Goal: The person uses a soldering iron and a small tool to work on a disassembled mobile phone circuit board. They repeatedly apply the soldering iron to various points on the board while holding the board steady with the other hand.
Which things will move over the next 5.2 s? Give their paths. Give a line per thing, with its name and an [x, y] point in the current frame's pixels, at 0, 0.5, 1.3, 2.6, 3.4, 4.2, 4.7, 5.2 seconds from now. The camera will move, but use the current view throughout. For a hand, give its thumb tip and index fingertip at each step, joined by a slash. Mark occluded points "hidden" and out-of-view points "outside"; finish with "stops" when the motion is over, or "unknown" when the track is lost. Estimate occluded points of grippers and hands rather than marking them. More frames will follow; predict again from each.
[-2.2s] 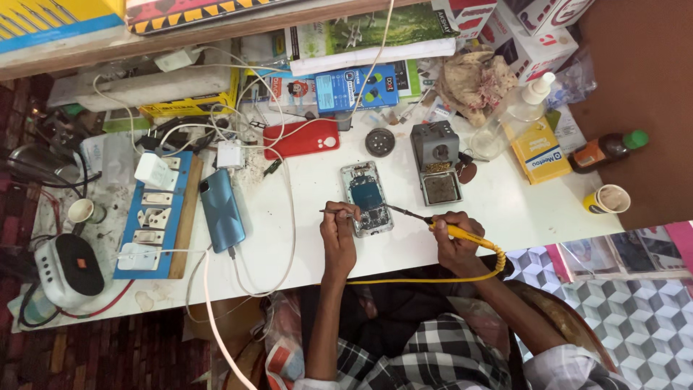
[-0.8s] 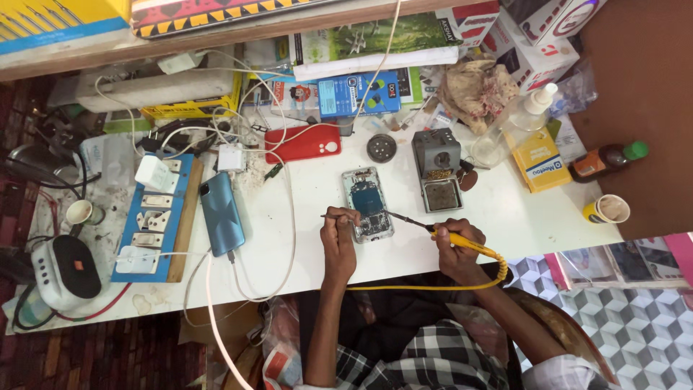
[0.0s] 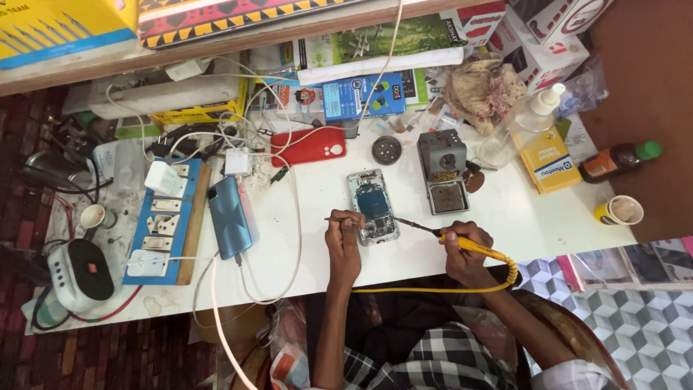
yellow soldering iron: [449, 237] [449, 235] [451, 239] [447, 243] [451, 219] [455, 231] [443, 221] [455, 220]
thin metal tweezers: [343, 220] [341, 219] [340, 221] [341, 222] [338, 219] [340, 217] [325, 222] [356, 209]
left hand: [347, 217]/[356, 222] [344, 216]/[354, 221] [341, 215]/[353, 220] [343, 218]/[355, 223] [346, 216]/[352, 217] [347, 214]/[352, 214] [325, 214]/[338, 212] [385, 228]/[351, 204]
right hand: [448, 231]/[449, 233] [449, 228]/[453, 235] [450, 230]/[453, 238] [447, 237]/[450, 241] [464, 228]/[463, 221] [471, 231]/[461, 227] [444, 230]/[442, 235] [443, 229]/[439, 223]

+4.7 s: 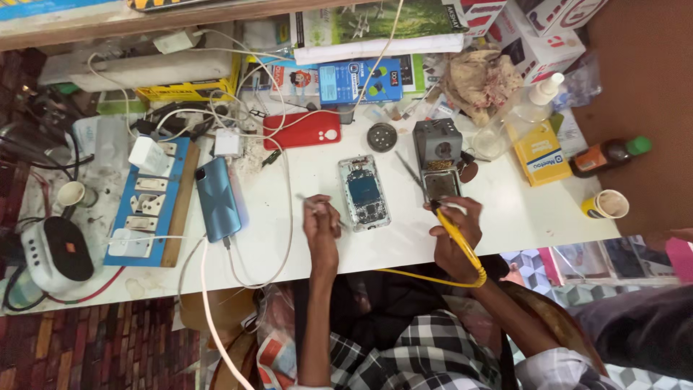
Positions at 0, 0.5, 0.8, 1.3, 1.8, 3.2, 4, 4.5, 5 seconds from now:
yellow soldering iron: [437, 210] [449, 210] [441, 218] [425, 221] [428, 217] [447, 214] stops
thin metal tweezers: [318, 209] [351, 196] [348, 181] [350, 174] [342, 175] [330, 184] [337, 194] stops
left hand: [319, 201]/[332, 199] [379, 216]/[345, 192] [367, 233]/[347, 176] [369, 229]/[340, 169] [362, 224]/[336, 175] [326, 175]/[333, 168] [335, 189]/[346, 193] stops
right hand: [439, 219]/[436, 224] [437, 218]/[434, 212] [427, 225]/[424, 212] [410, 243]/[413, 228] [414, 230]/[428, 219] [460, 208]/[449, 211] [451, 207]/[443, 212] stops

